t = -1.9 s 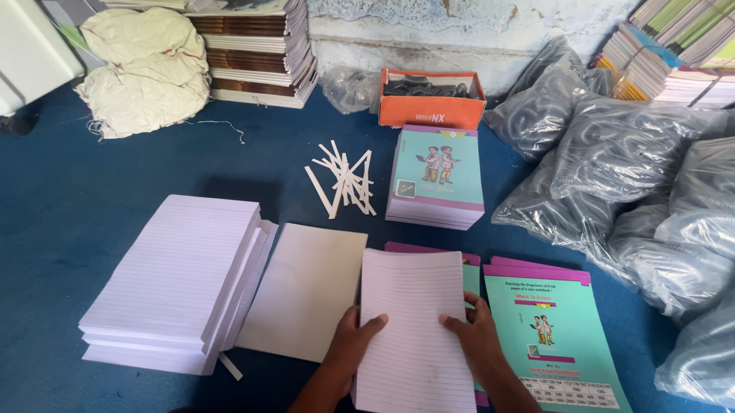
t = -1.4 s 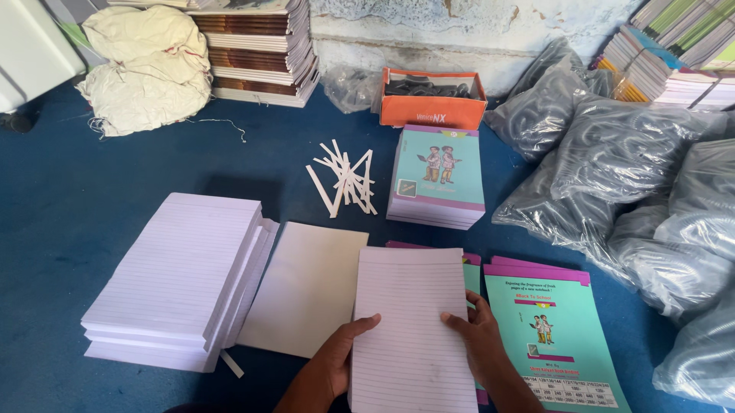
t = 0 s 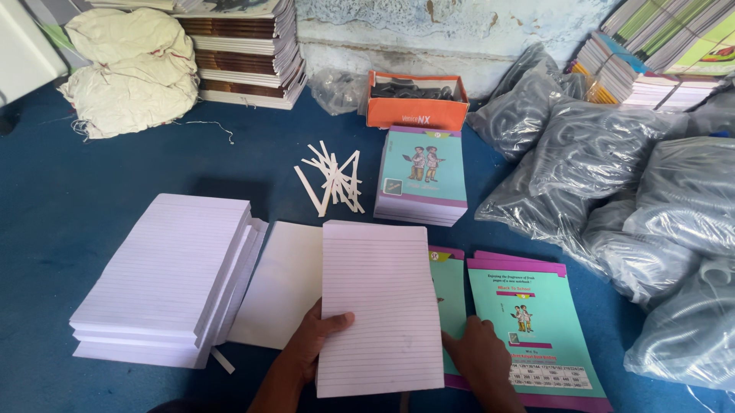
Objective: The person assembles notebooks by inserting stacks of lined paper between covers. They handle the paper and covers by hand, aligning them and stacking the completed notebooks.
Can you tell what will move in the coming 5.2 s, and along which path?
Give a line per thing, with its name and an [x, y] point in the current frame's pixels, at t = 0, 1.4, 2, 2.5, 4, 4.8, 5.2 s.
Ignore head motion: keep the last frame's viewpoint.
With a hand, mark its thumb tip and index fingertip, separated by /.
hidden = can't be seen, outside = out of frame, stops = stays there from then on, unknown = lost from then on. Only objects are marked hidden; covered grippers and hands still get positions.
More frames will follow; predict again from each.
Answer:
stack of lined paper: [379, 305] [396, 323] [397, 323] [397, 324] [399, 325] hidden hidden
teal front cover with two cartoon students: [419, 312] [464, 285] [422, 314] [406, 318] stops
left hand: [353, 316]/[348, 299] [374, 324]/[368, 306] [351, 298]/[367, 309] [348, 298]/[362, 306] [373, 315]/[364, 304] [374, 322]/[368, 300] [374, 321]/[367, 298]
right hand: [435, 331]/[471, 335] [514, 304]/[523, 287] [464, 322]/[474, 304] [443, 329]/[455, 311] [441, 333]/[456, 315] [474, 347]/[511, 339] [500, 329]/[511, 342]

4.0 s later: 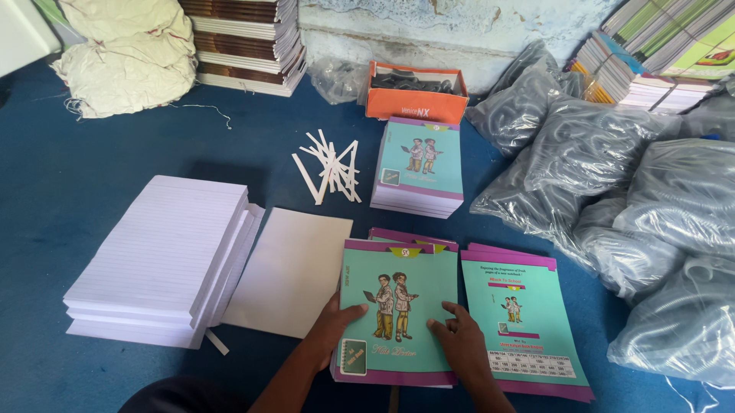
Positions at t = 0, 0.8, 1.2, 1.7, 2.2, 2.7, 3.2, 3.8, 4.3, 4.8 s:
stack of lined paper: [390, 314] hidden hidden hidden hidden hidden [343, 261] [414, 290] [431, 294] [432, 298]
teal front cover with two cartoon students: [396, 310] [395, 308] [395, 308] [397, 307] [398, 306] [396, 301] [337, 253] [412, 283] [430, 293] [431, 298]
teal back cover with white reverse: [519, 319] [520, 317] [520, 317] [544, 293] [563, 272] [546, 287] [488, 283] [455, 311] [453, 313] [448, 311]
left hand: [364, 305]/[355, 293] [366, 311]/[360, 289] [365, 310]/[359, 288] [367, 310]/[362, 288] [369, 309]/[363, 286] [368, 305]/[363, 281] [316, 272]/[314, 257] [383, 293]/[380, 270] [403, 300]/[398, 278] [404, 301]/[397, 279]
right hand: [431, 322]/[446, 306] [463, 337]/[498, 329] [488, 320]/[499, 332] [535, 304]/[539, 316] [595, 293]/[602, 275] [592, 301]/[601, 281] [534, 301]/[539, 282] [483, 319]/[481, 301] [498, 303]/[475, 308] [491, 302]/[477, 309]

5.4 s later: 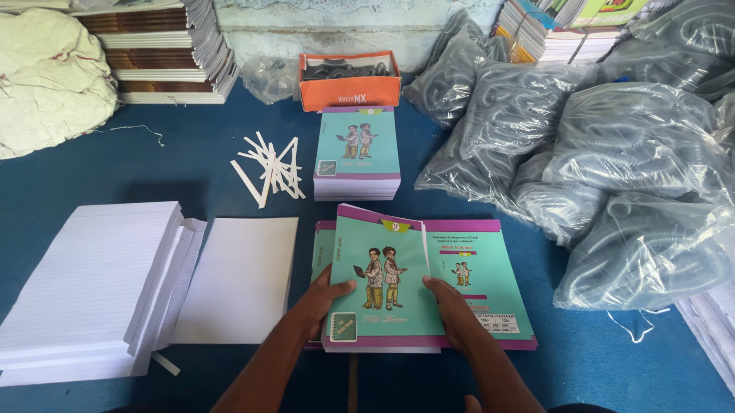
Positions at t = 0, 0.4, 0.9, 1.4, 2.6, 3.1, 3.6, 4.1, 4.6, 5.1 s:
clear plastic sheet: [237, 279] [237, 279] [237, 279] [237, 279] [246, 279] [308, 280] [374, 289] [389, 283] [386, 287] [383, 284]
left hand: [355, 285]/[348, 264] [356, 285]/[349, 268] [365, 275]/[348, 269] [323, 292]/[311, 278] [273, 294]/[270, 301] [331, 284]/[327, 284] [404, 311]/[395, 313] [426, 318]/[409, 322] [393, 302]/[386, 293] [350, 321]/[342, 300]
right hand: [427, 278]/[424, 285] [413, 292]/[426, 282] [412, 293]/[430, 283] [411, 293]/[430, 282] [411, 294]/[429, 281] [411, 293]/[429, 282] [414, 291]/[429, 282] [416, 282]/[423, 284] [416, 295]/[427, 281] [416, 292]/[427, 281]

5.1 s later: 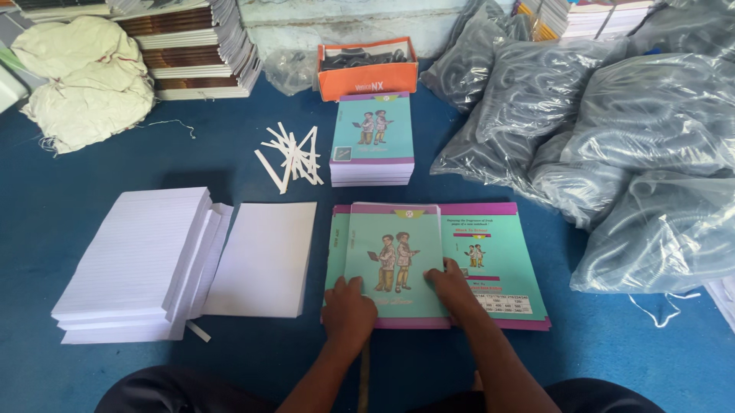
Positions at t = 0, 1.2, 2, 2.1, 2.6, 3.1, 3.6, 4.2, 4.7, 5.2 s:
teal front cover with two cartoon students: [395, 264] [376, 242] [374, 253] [375, 254] [377, 255] [381, 254] [380, 248] [381, 251] [378, 248] [373, 258]
clear plastic sheet: [394, 264] [374, 245] [376, 254] [376, 255] [378, 256] [382, 255] [381, 249] [382, 252] [379, 249] [374, 259]
left hand: [362, 299]/[356, 279] [345, 257]/[327, 243] [332, 256]/[324, 242] [332, 256]/[322, 239] [328, 254]/[321, 242] [325, 255]/[318, 238] [321, 256]/[314, 232] [314, 252]/[316, 240] [315, 256]/[317, 235] [311, 255]/[316, 243]
right hand: [426, 272]/[439, 263] [397, 234]/[389, 211] [401, 239]/[381, 216] [403, 242]/[384, 219] [431, 243]/[433, 217] [449, 246]/[448, 232] [447, 245]/[445, 230] [445, 244]/[441, 236] [443, 244]/[436, 232] [440, 235]/[443, 195]

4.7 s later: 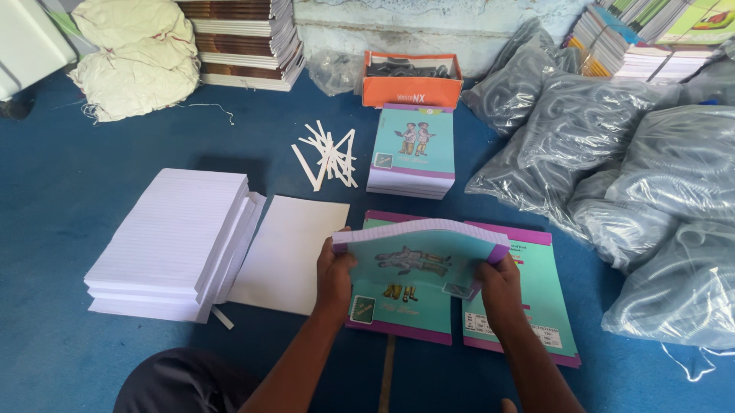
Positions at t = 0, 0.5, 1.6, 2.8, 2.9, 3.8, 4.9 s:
stack of lined paper: [418, 248] [414, 259] [415, 258] [439, 234] [441, 236] [435, 239] [428, 238]
teal front cover with two cartoon students: [415, 259] [412, 269] [411, 269] [436, 243] [436, 244] [432, 250] [424, 246]
clear plastic sheet: [415, 260] [412, 271] [411, 270] [436, 243] [436, 244] [432, 250] [424, 246]
left hand: [352, 259]/[356, 238] [348, 258]/[353, 246] [351, 256]/[357, 245] [405, 244]/[391, 234] [405, 242]/[389, 234] [396, 251]/[386, 236] [388, 248]/[378, 231]
right hand: [480, 265]/[474, 251] [484, 256]/[493, 216] [405, 262]/[405, 243] [462, 246]/[467, 242] [461, 248]/[464, 243] [452, 257]/[466, 245] [443, 259]/[460, 245]

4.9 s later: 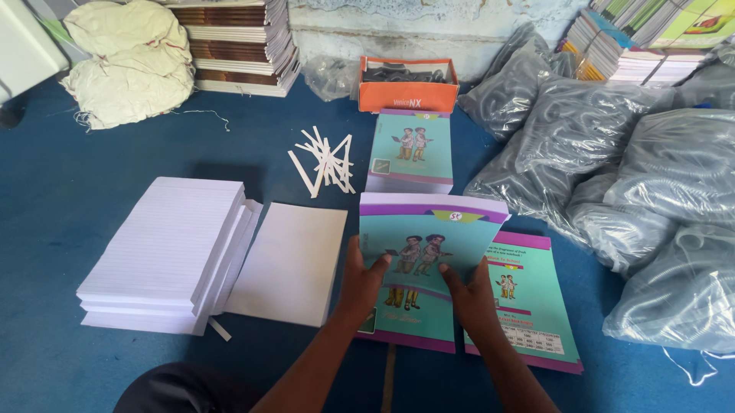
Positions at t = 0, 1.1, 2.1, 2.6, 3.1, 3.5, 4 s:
teal front cover with two cartoon students: [423, 254] [422, 253] [419, 245] [419, 199] [421, 128] [418, 126] [415, 130]
clear plastic sheet: [423, 254] [422, 253] [419, 245] [419, 199] [421, 128] [418, 126] [415, 130]
left hand: [387, 256]/[376, 239] [385, 258]/[376, 243] [382, 253]/[374, 246] [385, 199]/[382, 195] [391, 125]/[386, 126] stops
right hand: [442, 267]/[459, 252] [464, 276]/[462, 267] [464, 271]/[463, 261] [469, 219]/[462, 216] [464, 137]/[460, 142] [455, 127]/[451, 135] [449, 133]/[445, 142]

